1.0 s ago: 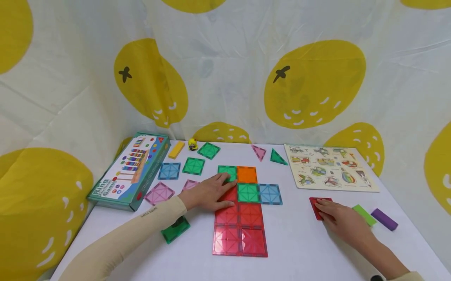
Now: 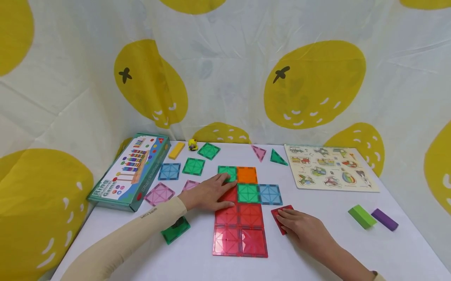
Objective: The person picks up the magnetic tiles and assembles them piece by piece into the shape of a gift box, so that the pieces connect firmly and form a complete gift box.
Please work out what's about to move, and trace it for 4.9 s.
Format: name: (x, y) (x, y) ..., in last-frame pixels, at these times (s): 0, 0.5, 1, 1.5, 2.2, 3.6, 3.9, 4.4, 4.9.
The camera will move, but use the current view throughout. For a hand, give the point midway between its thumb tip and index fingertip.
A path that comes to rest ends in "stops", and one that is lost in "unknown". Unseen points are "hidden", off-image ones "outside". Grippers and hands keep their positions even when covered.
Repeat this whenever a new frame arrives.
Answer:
red square magnetic tile: (285, 219) (273, 216) stops
pink square magnetic tile: (191, 188) (191, 188) (191, 188) (191, 188) (191, 188) (201, 190) (205, 191) stops
left hand: (240, 195) (240, 195) (240, 195) (239, 195) (229, 194) (212, 205) (216, 206) (213, 205) (195, 213)
right hand: (286, 226) (273, 221) (265, 214) (249, 199) stops

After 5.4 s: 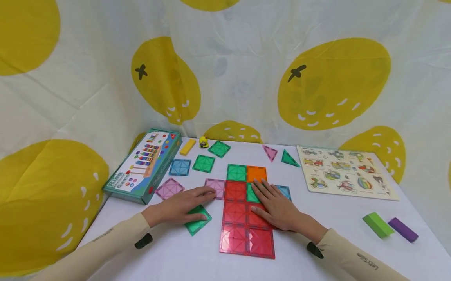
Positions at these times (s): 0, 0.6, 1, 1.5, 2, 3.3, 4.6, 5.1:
green square magnetic tile: (195, 219) (208, 216) (210, 214) (213, 211) (214, 215) stops
left hand: (215, 208) (224, 205) (226, 201) (231, 198) (231, 205) stops

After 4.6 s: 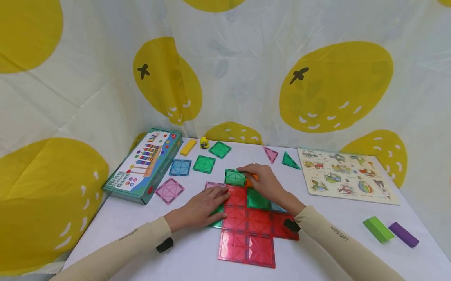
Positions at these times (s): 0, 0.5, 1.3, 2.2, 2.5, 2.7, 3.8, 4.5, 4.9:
pink square magnetic tile: (215, 190) (215, 190) (215, 190) (215, 190) (216, 190) (218, 188) (226, 186) stops
green square magnetic tile: (214, 217) (214, 217) (214, 217) (212, 213) (213, 213) (215, 211) (223, 211) stops
left hand: (233, 208) (233, 207) (212, 206) (212, 203) (213, 201) (216, 196) (232, 182) stops

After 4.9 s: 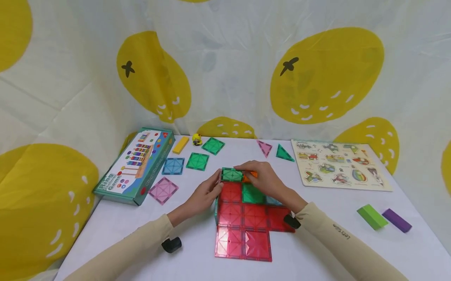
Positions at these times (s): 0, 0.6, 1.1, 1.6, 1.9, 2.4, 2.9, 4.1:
red square magnetic tile: (280, 219) (280, 219) (280, 219) (281, 218) (281, 216) (274, 214) stops
left hand: (226, 176) (227, 172) (227, 171) (227, 172) (227, 173) (227, 172) (227, 172) (253, 226)
right hand: (243, 171) (252, 169) (291, 193) (293, 198) (293, 195) (280, 191) (274, 188) (271, 174)

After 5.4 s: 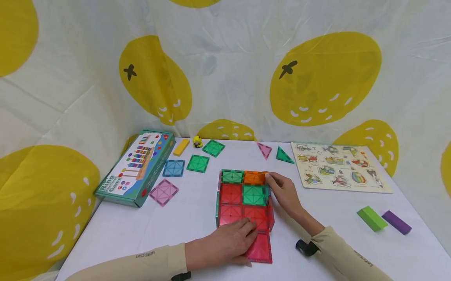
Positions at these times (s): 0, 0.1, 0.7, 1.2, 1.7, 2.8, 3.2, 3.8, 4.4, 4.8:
pink square magnetic tile: (163, 192) (163, 192) (163, 192) (163, 192) (163, 192) (163, 192) (163, 192) (166, 192) (179, 194) (201, 179)
left hand: (260, 252) (260, 253) (258, 250) (254, 245) (253, 231) (198, 182) (179, 183) (177, 192) (189, 192) (214, 181)

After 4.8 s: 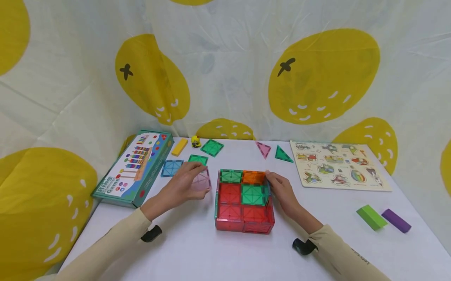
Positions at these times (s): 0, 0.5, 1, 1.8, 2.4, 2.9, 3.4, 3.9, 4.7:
pink square magnetic tile: (199, 180) (224, 178) (232, 181) stops
blue square magnetic tile: (172, 169) (172, 169) (172, 169) (172, 169) (172, 169) (174, 167) (175, 167) (176, 171) (210, 169)
left hand: (212, 182) (237, 179) (246, 183) (246, 183) (221, 166) (187, 166) (184, 169) (184, 173) (220, 169)

